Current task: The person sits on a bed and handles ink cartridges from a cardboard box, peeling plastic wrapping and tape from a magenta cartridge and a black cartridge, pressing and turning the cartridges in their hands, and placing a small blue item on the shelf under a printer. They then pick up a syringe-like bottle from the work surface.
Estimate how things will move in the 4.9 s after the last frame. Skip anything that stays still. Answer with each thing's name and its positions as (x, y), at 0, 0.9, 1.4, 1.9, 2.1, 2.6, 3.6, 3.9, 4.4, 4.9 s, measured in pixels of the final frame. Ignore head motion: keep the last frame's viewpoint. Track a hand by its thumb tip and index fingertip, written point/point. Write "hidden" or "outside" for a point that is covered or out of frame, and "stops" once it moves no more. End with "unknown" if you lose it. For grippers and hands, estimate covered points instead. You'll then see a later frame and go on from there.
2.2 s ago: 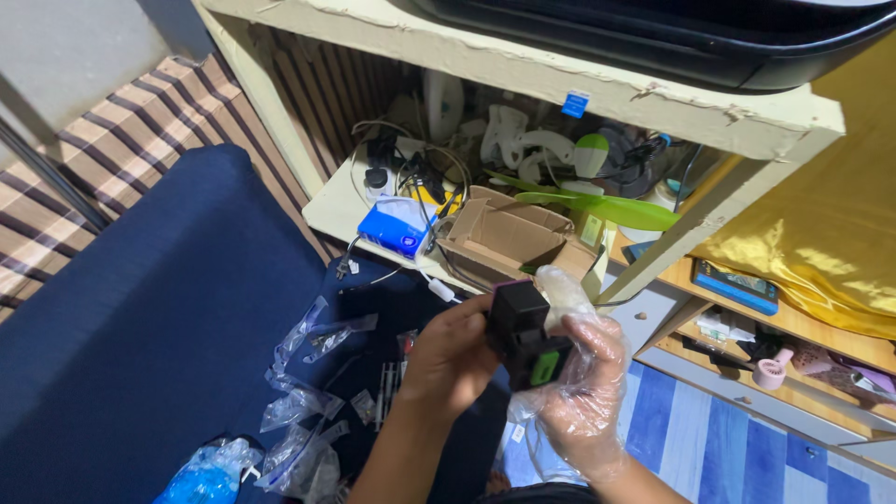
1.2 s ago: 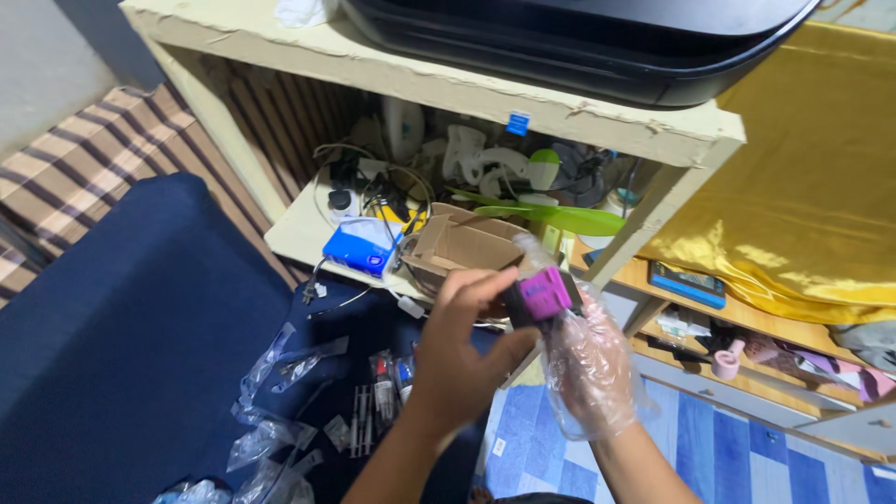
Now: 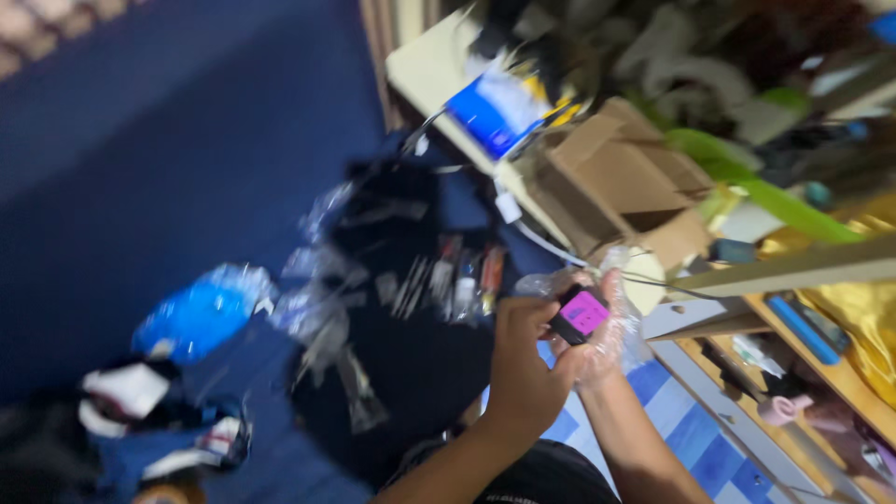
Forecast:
black ink cartridge with magenta label: (578, 314) (455, 336) (404, 333) stops
red-capped ink bottle in clear wrapper: (442, 273) (442, 273) (442, 273) (434, 261) (432, 267) (437, 269) (472, 312) (469, 313) (424, 341) (392, 390)
left hand: (584, 353)/(554, 305) (446, 353)/(437, 345) (386, 330)/(377, 325) (435, 287)/(421, 281) (444, 290)/(427, 288) (443, 303)/(425, 297) (480, 305)/(484, 300) (473, 301)/(472, 305) (431, 328)/(429, 328) (427, 340)/(428, 346)
right hand: (622, 268)/(585, 284) (502, 313)/(469, 327) (533, 316)/(517, 322) (545, 330)/(532, 335) (539, 317)/(533, 325) (496, 269)/(491, 268) (490, 311)/(506, 309) (505, 288)/(505, 290) (448, 343)/(450, 339) (434, 364)/(434, 355)

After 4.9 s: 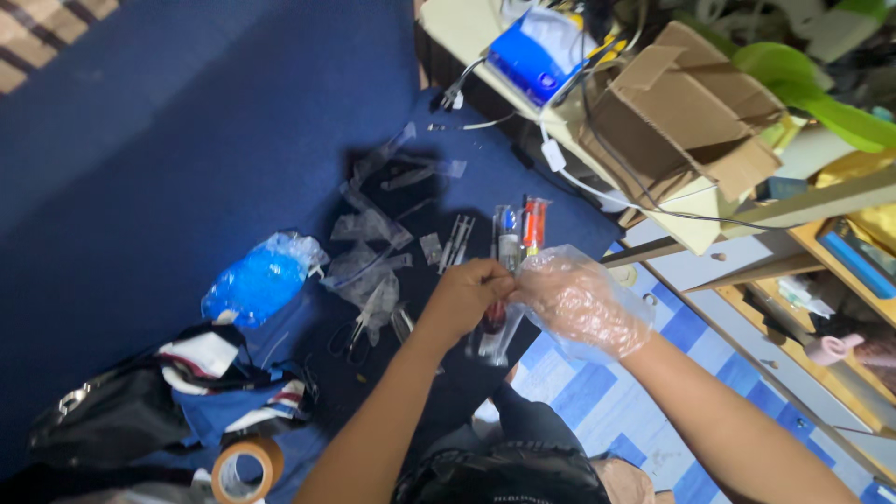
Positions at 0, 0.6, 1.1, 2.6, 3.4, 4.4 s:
red-capped ink bottle in clear wrapper: (494, 325) (529, 341) (543, 311) (496, 316) (359, 428) (399, 368)
left hand: (511, 283)/(510, 289) (540, 272)/(542, 280) (529, 229)/(527, 240) (509, 268)/(515, 251) (368, 375)/(360, 376) (343, 315)/(368, 303)
right hand: (524, 303)/(524, 294) (555, 287)/(563, 284) (589, 329)/(554, 298) (582, 268)/(563, 247) (432, 430)/(414, 410) (405, 323)/(395, 324)

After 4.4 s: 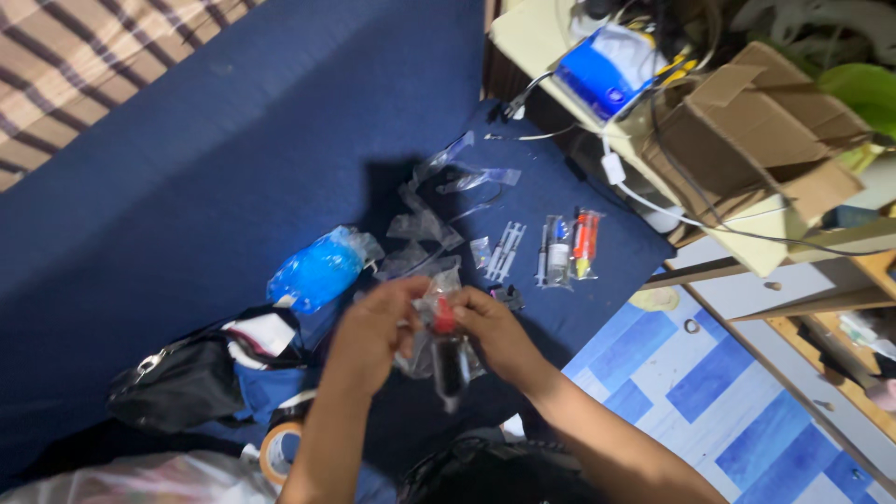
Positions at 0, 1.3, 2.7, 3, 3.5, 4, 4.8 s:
red-capped ink bottle in clear wrapper: (448, 350) (588, 439) (608, 408) (567, 365) (537, 408) (585, 376) (573, 329)
clear plastic zip bag: (409, 263) (409, 263) (409, 263) (409, 263) (409, 263) (409, 263) (414, 321)
left hand: (401, 294)/(423, 286) (581, 444)/(561, 434) (510, 282)/(509, 294) (351, 347)/(352, 342) (430, 337)/(425, 315) (430, 334)/(429, 317) (401, 312)/(401, 305)
right hand: (453, 310)/(444, 311) (595, 421)/(609, 414) (656, 335)/(636, 363) (586, 288)/(559, 302) (550, 442)/(512, 435) (591, 387)/(580, 354) (579, 348)/(567, 318)

